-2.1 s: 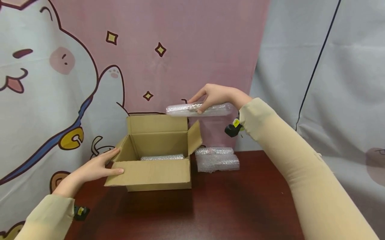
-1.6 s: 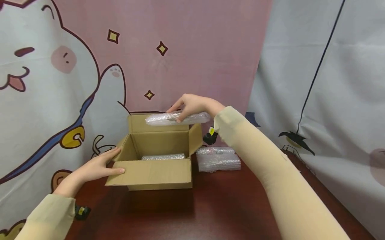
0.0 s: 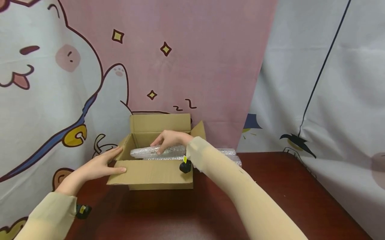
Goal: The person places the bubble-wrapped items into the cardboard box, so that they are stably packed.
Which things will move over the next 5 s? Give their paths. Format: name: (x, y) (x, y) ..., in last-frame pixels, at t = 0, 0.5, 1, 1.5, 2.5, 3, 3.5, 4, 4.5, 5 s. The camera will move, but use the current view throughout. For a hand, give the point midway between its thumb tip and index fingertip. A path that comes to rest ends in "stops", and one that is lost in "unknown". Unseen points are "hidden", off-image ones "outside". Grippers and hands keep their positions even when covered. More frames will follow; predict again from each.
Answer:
right hand: (157, 151) (157, 156) (158, 156) (164, 142) (217, 126) (224, 149) (222, 158) (219, 161) stops

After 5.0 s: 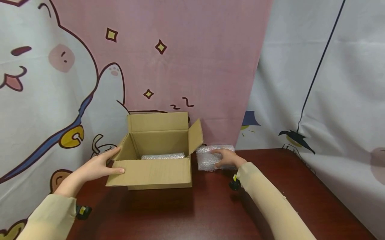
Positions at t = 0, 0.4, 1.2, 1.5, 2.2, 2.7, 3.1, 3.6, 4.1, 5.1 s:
thick bubble-wrapped roll: (219, 161) (219, 161) (221, 159) (223, 156) (227, 148) (232, 138) (234, 128) (229, 115) (215, 105) (184, 113)
right hand: (217, 160) (217, 160) (221, 158) (223, 153) (226, 145) (230, 135) (232, 126) (226, 112) (211, 102) (181, 110)

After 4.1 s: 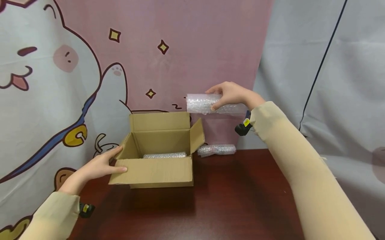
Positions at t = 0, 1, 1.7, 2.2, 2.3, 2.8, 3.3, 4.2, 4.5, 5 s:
thick bubble-wrapped roll: (217, 104) (186, 111) (170, 117) (164, 126) (164, 127) (162, 134) (162, 138) (165, 153) stops
right hand: (212, 102) (183, 109) (167, 115) (161, 124) (161, 126) (160, 132) (160, 137) (163, 138) stops

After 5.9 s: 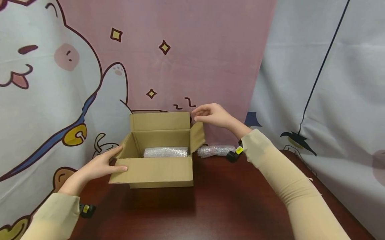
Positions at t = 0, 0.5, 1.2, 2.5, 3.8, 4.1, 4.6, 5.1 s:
bubble-wrapped pink and green item: (217, 151) (217, 151) (216, 149) (215, 147) (217, 144) (218, 141) (227, 139) (231, 138)
right hand: (197, 117) (221, 130) (222, 148) (218, 150) (221, 148) (224, 144) (229, 142) (232, 139)

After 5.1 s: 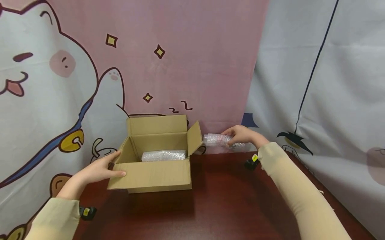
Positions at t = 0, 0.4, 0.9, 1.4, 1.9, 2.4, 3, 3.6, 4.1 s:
bubble-wrapped pink and green item: (224, 141) (228, 135) (230, 125) (224, 115) (212, 114) (196, 118) (174, 124) (161, 135) (159, 146)
right hand: (229, 141) (231, 134) (233, 123) (226, 113) (213, 111) (198, 115) (177, 122) (163, 133) (161, 144)

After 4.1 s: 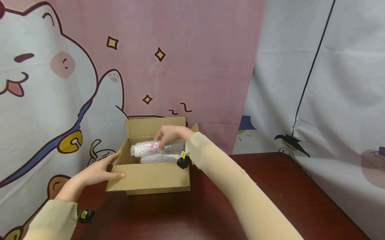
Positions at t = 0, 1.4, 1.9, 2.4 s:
bubble-wrapped pink and green item: (158, 147) (162, 158) stops
right hand: (160, 146) (163, 156) (164, 151) (170, 138)

